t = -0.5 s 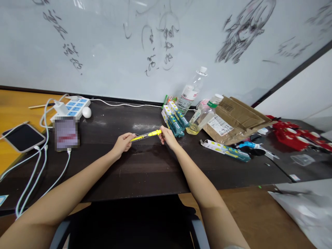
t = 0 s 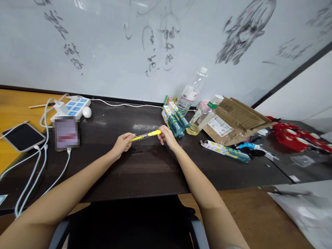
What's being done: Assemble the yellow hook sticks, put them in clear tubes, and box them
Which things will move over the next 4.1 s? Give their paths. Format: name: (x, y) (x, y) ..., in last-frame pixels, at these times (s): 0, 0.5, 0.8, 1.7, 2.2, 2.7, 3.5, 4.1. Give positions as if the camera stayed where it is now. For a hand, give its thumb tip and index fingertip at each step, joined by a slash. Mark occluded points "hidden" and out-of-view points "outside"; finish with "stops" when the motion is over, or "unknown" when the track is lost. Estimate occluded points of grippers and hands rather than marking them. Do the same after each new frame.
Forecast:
yellow hook stick: (146, 136) (145, 135) (144, 135) (150, 137) (142, 137) (139, 136) stops
left hand: (136, 135)/(135, 138) (135, 135)/(134, 138) (135, 135)/(132, 140) (145, 149)/(143, 151) (142, 142)/(139, 135) unknown
right hand: (160, 128)/(160, 132) (157, 132)/(156, 130) (156, 134)/(154, 129) (158, 133)/(153, 128) (144, 138)/(139, 134) (141, 136)/(139, 129) (143, 134)/(141, 133) (139, 135)/(140, 136)

